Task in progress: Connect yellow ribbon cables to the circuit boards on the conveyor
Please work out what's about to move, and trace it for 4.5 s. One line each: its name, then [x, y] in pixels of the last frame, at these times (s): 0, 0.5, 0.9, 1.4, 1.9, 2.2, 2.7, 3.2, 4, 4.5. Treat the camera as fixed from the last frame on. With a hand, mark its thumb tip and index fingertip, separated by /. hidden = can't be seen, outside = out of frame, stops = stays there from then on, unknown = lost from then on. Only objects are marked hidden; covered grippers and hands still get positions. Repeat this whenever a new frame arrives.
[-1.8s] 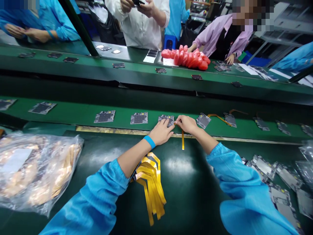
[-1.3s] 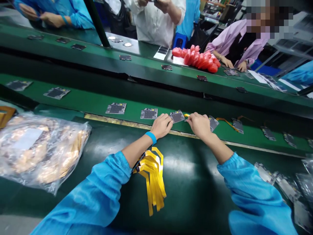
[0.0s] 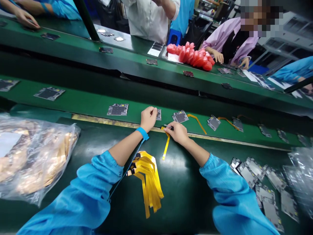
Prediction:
grey circuit board: [154, 114] [158, 113] [161, 114] [165, 117] [167, 117] [169, 117] [172, 117] [175, 119] [180, 115] [187, 117]
grey circuit board: [118, 110] [118, 110] [118, 110] [118, 110] [118, 110] [118, 110] [118, 110] [118, 110] [118, 110] [144, 117]
yellow ribbon cable: [167, 142] [175, 132] [174, 130] [176, 131] [180, 132] [182, 132] [185, 132] [191, 134] [191, 111] [204, 113]
left hand: [156, 108]/[155, 116] [164, 116]/[160, 117] [164, 116]/[162, 118] [163, 123]/[165, 122] [166, 125]/[169, 123] [170, 127]/[172, 122] [178, 130]/[179, 121] [182, 130]/[182, 122] [181, 128]/[178, 130] [160, 117]/[159, 122]
right hand: [164, 129]/[167, 130] [172, 119]/[172, 120] [172, 117]/[171, 119] [173, 118]/[173, 120] [176, 119]/[176, 121] [177, 119]/[177, 122] [180, 119]/[180, 121] [182, 120]/[182, 121] [188, 117]/[188, 118] [153, 150]/[153, 150]

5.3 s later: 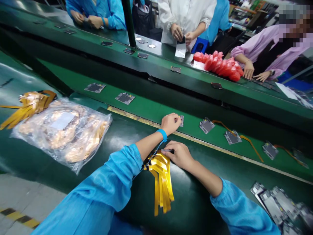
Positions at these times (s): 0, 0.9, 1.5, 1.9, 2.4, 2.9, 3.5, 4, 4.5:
grey circuit board: [176, 121] [191, 120] [201, 124] [206, 126] [213, 127] [214, 128] [221, 132] [210, 127] [210, 127]
yellow ribbon cable: hidden [211, 142] [214, 141] [217, 143] [219, 144] [228, 148] [231, 154] [225, 124] [225, 124]
left hand: [179, 118]/[178, 124] [186, 124]/[185, 124] [183, 129]/[187, 127] [186, 131]/[191, 128] [193, 136]/[197, 130] [199, 139]/[201, 132] [196, 135]/[201, 130] [175, 121]/[175, 124] [170, 116]/[171, 119]
right hand: [163, 151]/[162, 154] [194, 128]/[193, 130] [194, 126]/[193, 127] [196, 127]/[195, 129] [199, 128]/[198, 130] [203, 127]/[201, 130] [205, 133]/[205, 134] [188, 138]/[189, 139] [161, 152]/[164, 152]

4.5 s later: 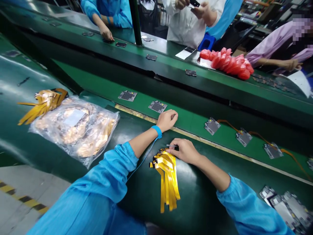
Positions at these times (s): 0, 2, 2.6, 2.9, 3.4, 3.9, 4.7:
grey circuit board: [157, 106] [170, 111] [174, 112] [176, 113] [179, 114] [183, 116] [210, 121]
yellow ribbon cable: hidden [177, 128] [181, 130] [184, 131] [189, 133] [191, 138] [229, 128]
left hand: [176, 115]/[177, 118] [170, 120]/[175, 116] [176, 124]/[180, 118] [179, 126]/[183, 119] [182, 128]/[185, 122] [178, 118]/[178, 120] [176, 115]/[176, 118]
right hand: [167, 150]/[170, 150] [178, 116]/[179, 120] [182, 117]/[182, 121] [184, 118]/[185, 121] [187, 118]/[187, 120] [187, 121]/[187, 123] [167, 151]/[170, 150]

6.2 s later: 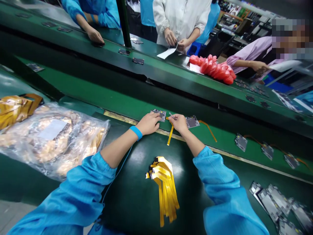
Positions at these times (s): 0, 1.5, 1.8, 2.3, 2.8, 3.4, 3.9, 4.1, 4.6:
grey circuit board: [158, 116] [169, 119] [172, 121] [174, 123] [229, 139] stops
grey circuit board: hidden hidden hidden hidden hidden [259, 192] [221, 169] [193, 155] [171, 148]
yellow ribbon cable: [171, 132] [183, 131] [187, 138] [190, 142] [244, 135] stops
left hand: [158, 123]/[162, 120] [177, 133]/[176, 123] [180, 134]/[178, 123] [174, 132]/[170, 136] [173, 131]/[166, 137] [173, 132]/[165, 137] [173, 132]/[166, 137] [173, 131]/[166, 137] [169, 148]/[173, 142]
right hand: [169, 118]/[169, 119] [178, 118]/[178, 122] [178, 121]/[178, 122] [182, 123]/[183, 125] [201, 149]/[203, 149] [262, 202]/[260, 187] [222, 178]/[223, 165] [191, 162]/[195, 150] [187, 156]/[192, 144]

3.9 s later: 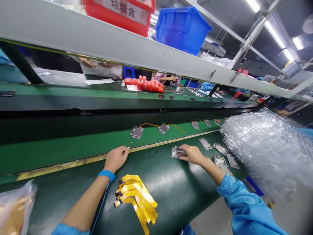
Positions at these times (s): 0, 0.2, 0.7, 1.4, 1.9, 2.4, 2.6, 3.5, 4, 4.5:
grey circuit board: [179, 153] [154, 157] [129, 165] [119, 164] [120, 162] [122, 161] [122, 162] [117, 162] [116, 163] [114, 164]
grey circuit board: hidden hidden [155, 153] [163, 153] stops
yellow ribbon cable: hidden hidden hidden hidden [137, 180] [141, 170] [140, 170] [138, 174] [136, 173] [134, 172]
left hand: [129, 148]/[126, 156] [129, 147]/[126, 156] [131, 165]/[133, 157] [120, 171]/[126, 160] [127, 161]/[125, 165] [130, 163]/[128, 166] [126, 165]/[127, 168] [130, 180]/[132, 167] [137, 177]/[134, 164] [128, 178]/[128, 173]
right hand: [181, 158]/[178, 149] [156, 162]/[155, 151] [150, 160]/[151, 148] [126, 190]/[126, 188] [133, 170]/[133, 172] [136, 159]/[137, 161] [135, 160]/[136, 162] [134, 160]/[135, 162] [132, 157]/[132, 160] [134, 162]/[136, 163]

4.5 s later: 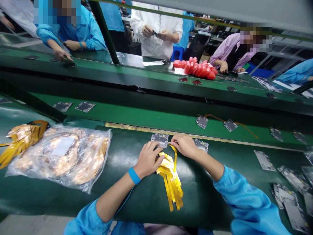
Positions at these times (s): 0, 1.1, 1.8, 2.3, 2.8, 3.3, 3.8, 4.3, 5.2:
grey circuit board: [160, 140] [172, 119] stops
grey circuit board: [201, 146] [198, 146] [169, 140] [170, 140] [170, 140] [170, 140] [169, 139] [168, 140] [167, 136]
yellow ribbon cable: [176, 155] [185, 114] stops
yellow ribbon cable: hidden hidden hidden hidden [188, 160] [184, 158] [184, 158] [184, 157] [184, 149]
left hand: [163, 155]/[164, 150] [159, 135]/[161, 132] [164, 140]/[166, 139] [169, 138]/[168, 140] [176, 142]/[172, 142] [170, 143]/[170, 145] [172, 154]/[173, 147] [178, 157]/[177, 143] [166, 139]/[170, 134]
right hand: [170, 143]/[171, 144] [202, 153]/[204, 141] [164, 161]/[164, 156] [166, 158]/[167, 159] [183, 145]/[183, 146] [179, 142]/[178, 143] [178, 142]/[177, 143] [177, 141]/[177, 143] [199, 134]/[197, 136]

